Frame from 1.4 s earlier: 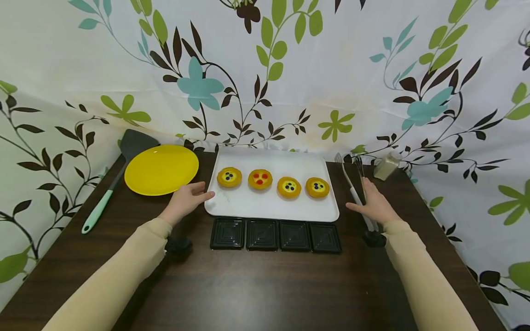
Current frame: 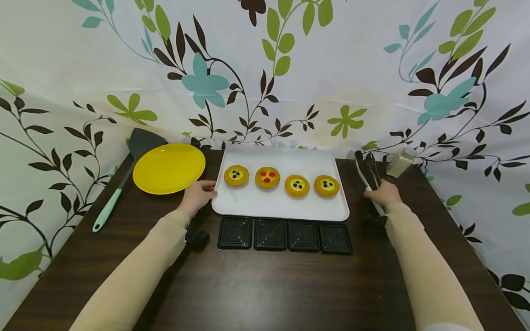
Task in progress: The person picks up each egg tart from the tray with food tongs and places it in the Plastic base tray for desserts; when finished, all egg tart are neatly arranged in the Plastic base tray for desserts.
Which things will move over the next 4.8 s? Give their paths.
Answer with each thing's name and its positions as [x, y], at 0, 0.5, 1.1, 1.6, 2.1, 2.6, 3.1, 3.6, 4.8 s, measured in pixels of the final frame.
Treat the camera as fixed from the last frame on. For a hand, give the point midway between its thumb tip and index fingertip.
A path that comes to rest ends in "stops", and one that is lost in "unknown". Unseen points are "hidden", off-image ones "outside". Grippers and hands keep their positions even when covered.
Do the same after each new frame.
metal food tongs: [372, 180] [380, 178] [374, 193] [359, 200] [353, 199] [350, 197] [348, 198] [353, 199] [372, 250]
egg tart with blueberries: [326, 186] [326, 186] [326, 186] [326, 186] [326, 186] [326, 186] [324, 184] [326, 184] [336, 231]
right hand: [375, 188] [385, 187] [384, 202] [369, 210] [364, 208] [359, 205] [357, 205] [362, 207] [378, 259]

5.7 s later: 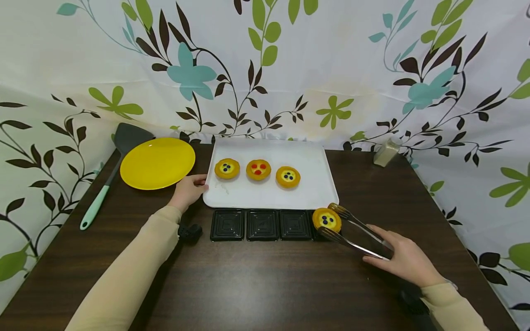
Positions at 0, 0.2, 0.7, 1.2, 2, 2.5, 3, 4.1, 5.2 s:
metal food tongs: [361, 236] [362, 236] [360, 219] [337, 190] [315, 179] [313, 180] [312, 181] [331, 212] [331, 227]
egg tart with blueberries: [288, 177] [288, 177] [288, 177] [288, 177] [288, 177] [288, 177] [287, 178] [300, 204] [296, 221]
right hand: [368, 245] [370, 245] [367, 228] [344, 198] [324, 188] [320, 188] [320, 189] [338, 220] [335, 234]

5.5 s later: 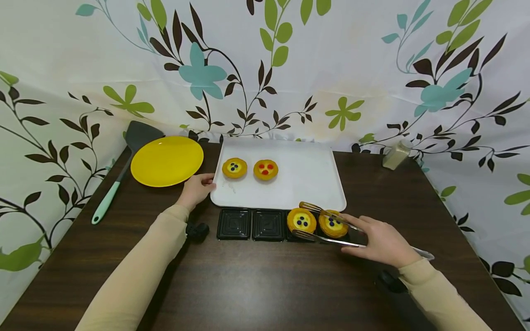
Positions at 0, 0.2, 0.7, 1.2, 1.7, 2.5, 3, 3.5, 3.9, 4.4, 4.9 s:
metal food tongs: [338, 229] [338, 229] [341, 229] [335, 215] [317, 188] [294, 171] [291, 172] [289, 173] [292, 174] [300, 188] [305, 209]
egg tart with red berries: [266, 170] [266, 170] [266, 170] [266, 170] [266, 170] [266, 170] [266, 170] [264, 170] [265, 171] [268, 182] [269, 201]
right hand: [342, 237] [342, 237] [345, 236] [340, 222] [321, 195] [301, 177] [297, 178] [295, 178] [298, 180] [306, 194] [310, 214]

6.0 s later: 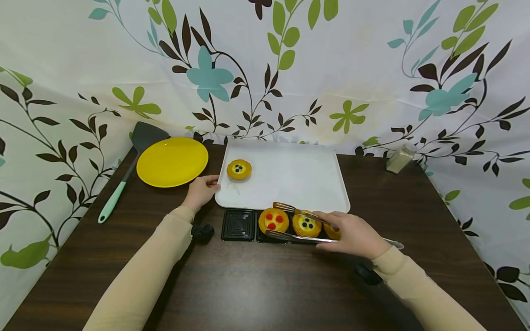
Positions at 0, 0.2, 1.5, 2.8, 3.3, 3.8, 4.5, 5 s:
metal food tongs: [312, 228] [313, 228] [304, 198] [267, 171] [265, 173] [267, 172] [275, 193] [279, 211]
egg tart with blueberries: [239, 169] [239, 169] [239, 169] [239, 169] [238, 169] [237, 167] [240, 188] [242, 206]
right hand: [315, 234] [315, 233] [307, 204] [269, 174] [268, 176] [271, 176] [279, 198] [281, 216]

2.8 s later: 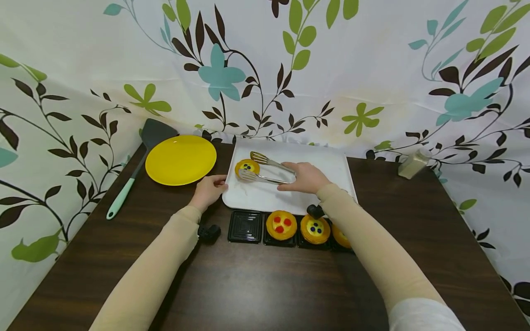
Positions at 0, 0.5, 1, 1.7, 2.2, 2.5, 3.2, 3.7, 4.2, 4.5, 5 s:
metal food tongs: [276, 173] [275, 174] [277, 173] [284, 196] [288, 215] [286, 223] stops
egg tart with blueberries: [247, 169] [246, 170] [246, 168] [249, 189] [250, 207] [248, 217] [248, 221] stops
right hand: [278, 176] [277, 177] [280, 178] [288, 201] [290, 219] [289, 229] stops

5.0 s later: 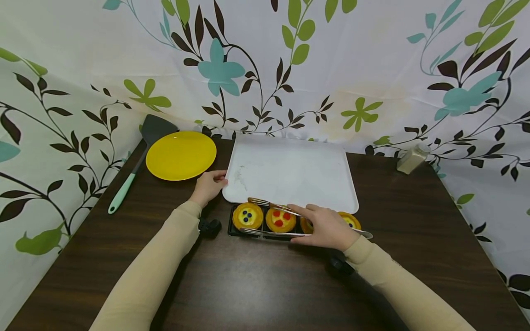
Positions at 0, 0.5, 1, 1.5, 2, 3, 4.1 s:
metal food tongs: [285, 222] [285, 222] [291, 217] [303, 212] [324, 197] [368, 186] [374, 185]
right hand: [288, 226] [288, 227] [295, 224] [308, 219] [329, 207] [376, 195] [377, 186]

